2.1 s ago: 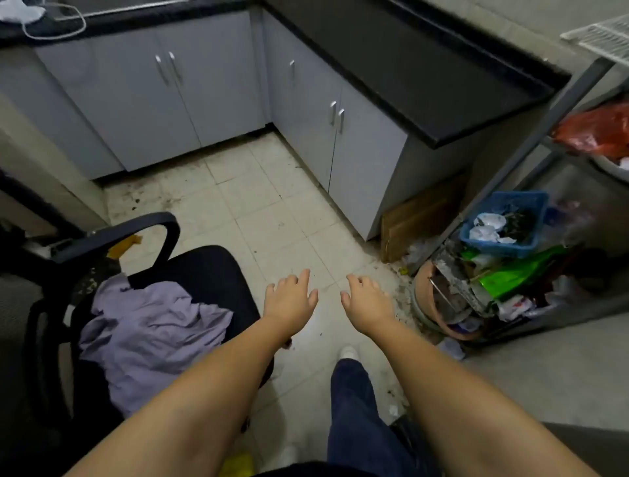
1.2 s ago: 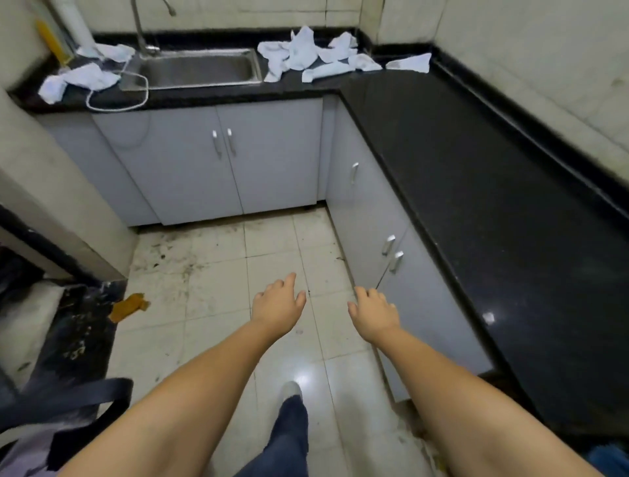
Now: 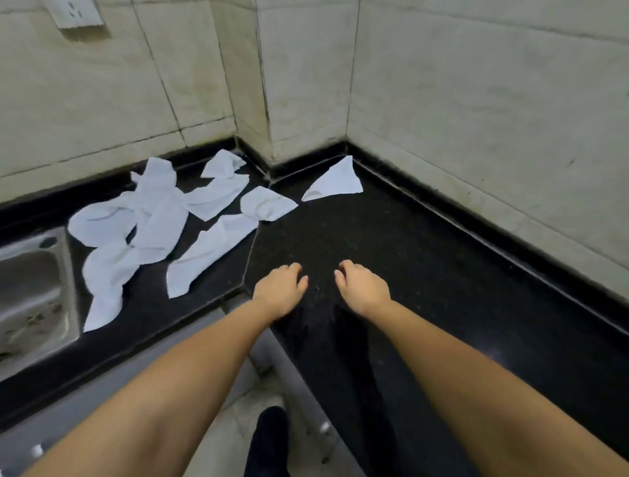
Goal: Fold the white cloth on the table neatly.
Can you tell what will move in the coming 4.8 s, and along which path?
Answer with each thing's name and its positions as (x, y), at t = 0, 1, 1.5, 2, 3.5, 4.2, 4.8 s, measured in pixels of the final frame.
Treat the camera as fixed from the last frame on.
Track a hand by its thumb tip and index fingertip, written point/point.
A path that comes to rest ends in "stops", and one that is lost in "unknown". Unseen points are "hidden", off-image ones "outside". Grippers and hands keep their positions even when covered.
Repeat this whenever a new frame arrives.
white cloth: (336, 181) (334, 171) (348, 196) (376, 181) (355, 300) (347, 232) (339, 276)
left hand: (307, 273)/(299, 269) (309, 186)/(308, 192) (318, 171)/(323, 175) (332, 133)/(338, 136) (322, 284)/(313, 266) (331, 194)/(330, 195) (315, 298)/(320, 301)
right hand: (336, 267)/(341, 266) (324, 188)/(326, 193) (387, 199)/(384, 199) (438, 149)/(433, 151) (342, 263)/(347, 253) (366, 198)/(367, 196) (352, 311)/(353, 306)

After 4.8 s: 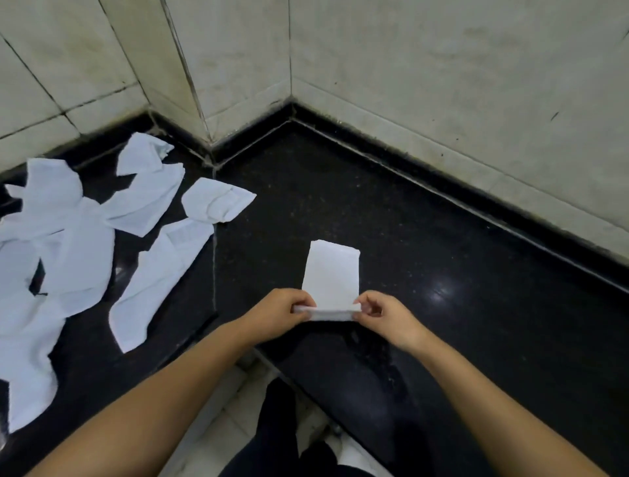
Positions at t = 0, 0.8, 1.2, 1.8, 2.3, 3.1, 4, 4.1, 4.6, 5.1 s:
white cloth: (331, 280) (333, 265) (333, 267) (363, 281) (432, 426) hidden hidden hidden hidden hidden
left hand: (309, 313)/(315, 313) (320, 248)/(323, 242) (315, 257)/(303, 255) (339, 277)/(342, 267) (402, 377)/(410, 372) unknown
right hand: (353, 317)/(357, 315) (358, 254)/(363, 256) (355, 261)/(362, 262) (383, 279)/(377, 271) (471, 428)/(461, 406) unknown

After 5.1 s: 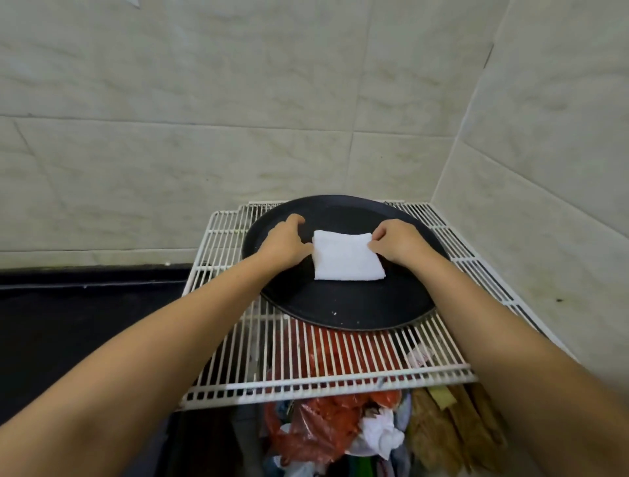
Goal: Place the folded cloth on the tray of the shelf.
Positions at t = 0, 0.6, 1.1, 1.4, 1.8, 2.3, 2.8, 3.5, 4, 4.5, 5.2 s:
white cloth: (347, 257) (317, 281) hidden hidden hidden hidden hidden hidden hidden hidden hidden
left hand: (311, 244)/(301, 218) outside unknown
right hand: (376, 243)/(378, 247) (202, 254)/(203, 254) outside outside unknown

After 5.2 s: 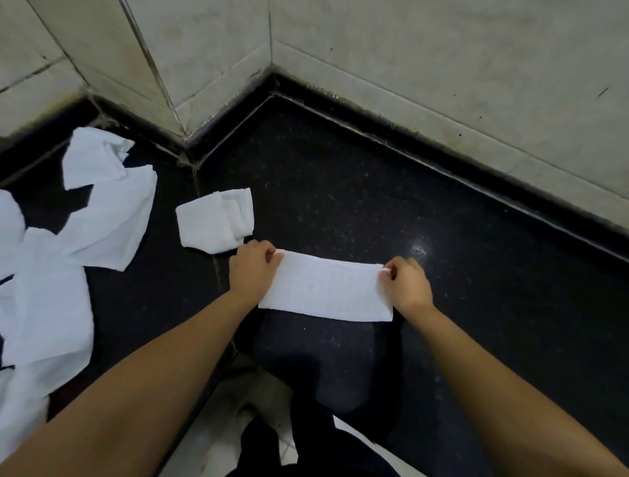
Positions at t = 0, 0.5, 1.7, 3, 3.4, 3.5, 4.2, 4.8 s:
white cloth: (328, 287) (321, 292) (321, 285) (337, 261) (424, 434) outside hidden hidden
left hand: (277, 251)/(272, 255) (271, 297)/(250, 279) (295, 318)/(296, 319) (313, 251)/(306, 237) (393, 396)/(408, 382) (444, 464)/(460, 455) unknown
right hand: (389, 270)/(386, 270) (272, 256)/(272, 244) (347, 309)/(343, 312) (359, 259)/(357, 254) (447, 440)/(447, 434) outside unknown

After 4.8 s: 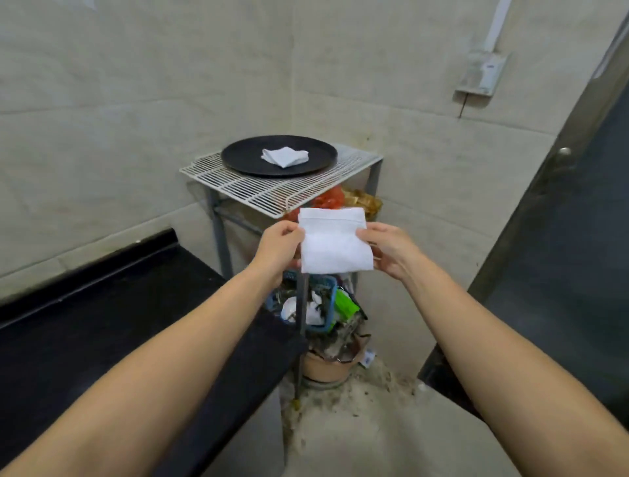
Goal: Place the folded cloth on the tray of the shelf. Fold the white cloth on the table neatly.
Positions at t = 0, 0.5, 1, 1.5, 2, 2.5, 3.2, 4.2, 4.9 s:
white cloth: (335, 241) (303, 146) (292, 146) (295, 146) (303, 145) hidden hidden hidden hidden
left hand: (301, 231)/(306, 237) (278, 148)/(282, 149) (267, 157)/(270, 156) (266, 156)/(268, 156) (150, 224)/(152, 227) outside unknown
right hand: (355, 235)/(354, 230) (310, 141)/(309, 140) (292, 150)/(291, 154) (290, 145)/(290, 142) (195, 185)/(186, 188) outside unknown

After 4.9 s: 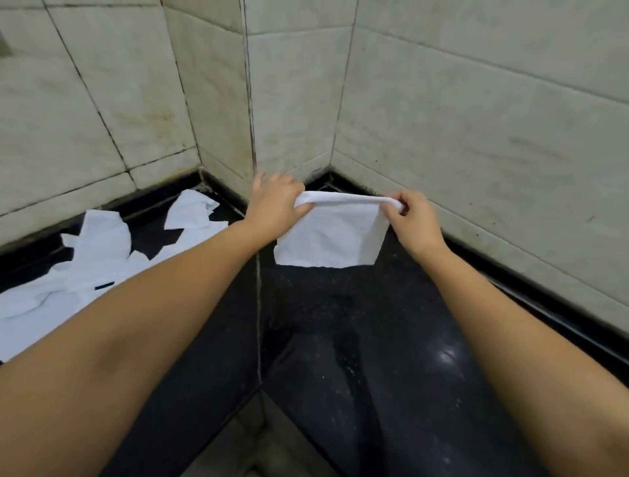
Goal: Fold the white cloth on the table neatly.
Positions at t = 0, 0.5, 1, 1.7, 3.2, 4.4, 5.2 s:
white cloth: (332, 231) (341, 350) (336, 328) (333, 336) (331, 333) (361, 332) outside
left hand: (311, 199)/(296, 201) (291, 372)/(277, 382) (287, 310)/(283, 320) (289, 344)/(274, 334) (307, 309)/(305, 314) (338, 321)/(340, 312) outside
right hand: (387, 204)/(384, 209) (397, 376)/(401, 380) (379, 305)/(379, 309) (288, 313)/(288, 306) (349, 310)/(354, 315) (381, 326)/(380, 323) outside

